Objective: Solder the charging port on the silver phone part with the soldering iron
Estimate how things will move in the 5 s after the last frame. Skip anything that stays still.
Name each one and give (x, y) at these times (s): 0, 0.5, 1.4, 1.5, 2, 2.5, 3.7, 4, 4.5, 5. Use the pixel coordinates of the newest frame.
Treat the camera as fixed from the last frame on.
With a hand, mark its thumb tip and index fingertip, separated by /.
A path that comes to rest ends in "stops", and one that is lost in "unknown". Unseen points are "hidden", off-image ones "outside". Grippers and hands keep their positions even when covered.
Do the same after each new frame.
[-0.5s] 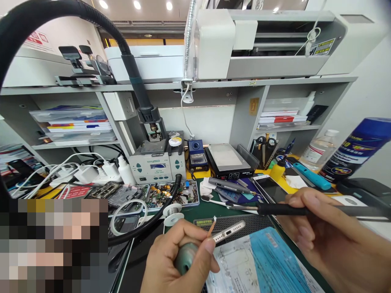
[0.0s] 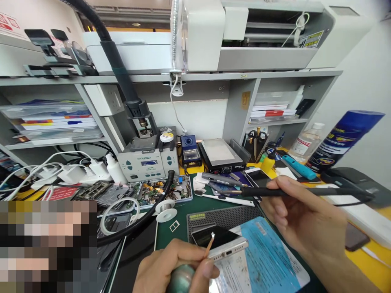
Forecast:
black soldering iron: (278, 192) (273, 191) (269, 181) (268, 180) (259, 185) (266, 190) (259, 201) (263, 204) (260, 199) (258, 199)
green desoldering wick spool: hidden hidden outside outside outside (171, 268) (168, 270) stops
right hand: (278, 177)/(270, 186) (271, 177)/(266, 185) (256, 168)/(245, 165) (254, 169)/(243, 166) (250, 172)/(238, 169) (252, 173)/(247, 181) (253, 189)/(249, 194) (255, 192)/(255, 200) (257, 194)/(241, 188) (249, 179)/(247, 195)

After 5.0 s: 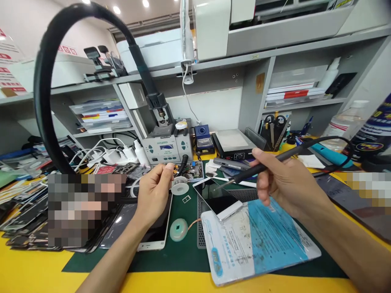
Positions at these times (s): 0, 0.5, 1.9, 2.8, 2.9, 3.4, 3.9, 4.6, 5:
black soldering iron: (260, 168) (265, 170) (259, 171) (226, 122) (222, 120) (212, 121) (205, 132) stops
left hand: (172, 165)/(168, 185) (177, 173)/(175, 191) (171, 174)/(167, 194) (150, 168)/(150, 188) (147, 167)/(146, 190) (149, 167)/(150, 188) (146, 168)/(142, 193) (147, 179)/(142, 193) (153, 175)/(147, 196)
right hand: (250, 148)/(250, 166) (253, 144)/(257, 167) (253, 157)/(260, 170) (215, 121)/(218, 119) (209, 120)/(212, 118) (199, 126)/(202, 123) (198, 135)/(201, 134) (234, 142)/(233, 139) (260, 134)/(261, 130)

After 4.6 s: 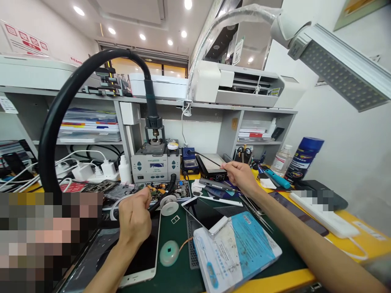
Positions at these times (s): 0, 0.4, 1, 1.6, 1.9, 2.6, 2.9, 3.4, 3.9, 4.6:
silver phone: (205, 215) (205, 215) (205, 215) (205, 215) (207, 215) (203, 196) (211, 189) (205, 195) (200, 198) (206, 203)
left hand: (145, 197)/(141, 211) (154, 192)/(146, 214) (174, 256)/(176, 244) (177, 230)/(174, 225) (199, 224)/(206, 213) (200, 202)/(203, 199) (205, 194)/(206, 195) (205, 198)/(213, 195) (198, 198)/(207, 193) (203, 206)/(213, 198)
right hand: (220, 165)/(218, 162) (238, 160)/(237, 157) (232, 166)/(232, 169) (218, 182)/(217, 179) (215, 189)/(214, 185) (217, 191)/(212, 186) (222, 191)/(220, 195) (218, 194)/(212, 190) (213, 200)/(207, 193) (214, 201)/(206, 198)

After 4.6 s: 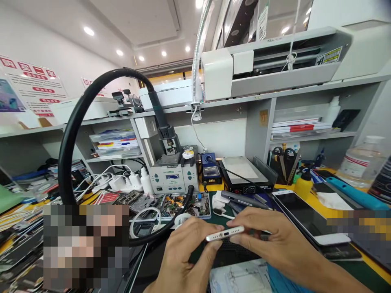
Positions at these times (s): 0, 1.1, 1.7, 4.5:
silver phone: (224, 234) (189, 208) (210, 221) (211, 224)
left hand: (214, 243)/(228, 236) (182, 209)/(185, 206) (205, 225)/(212, 219) (206, 230)/(206, 218)
right hand: (232, 237)/(221, 230) (266, 182)/(263, 184) (248, 203)/(242, 198) (263, 205)/(260, 196)

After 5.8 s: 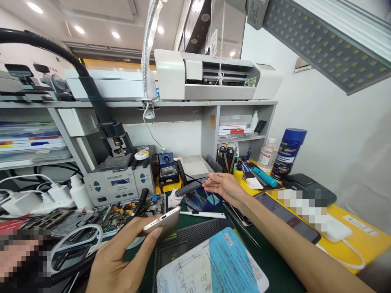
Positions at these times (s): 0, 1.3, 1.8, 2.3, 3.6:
silver phone: (163, 225) hidden hidden (167, 224) (167, 233)
right hand: (206, 174)/(203, 173) (208, 195)/(208, 187) unknown

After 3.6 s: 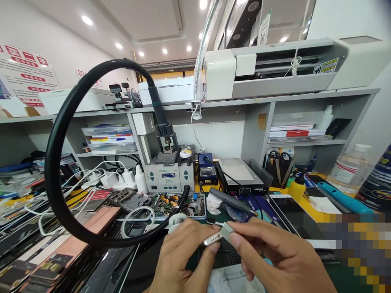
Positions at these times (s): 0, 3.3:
right hand: (231, 240)/(220, 227) (237, 242)/(230, 236)

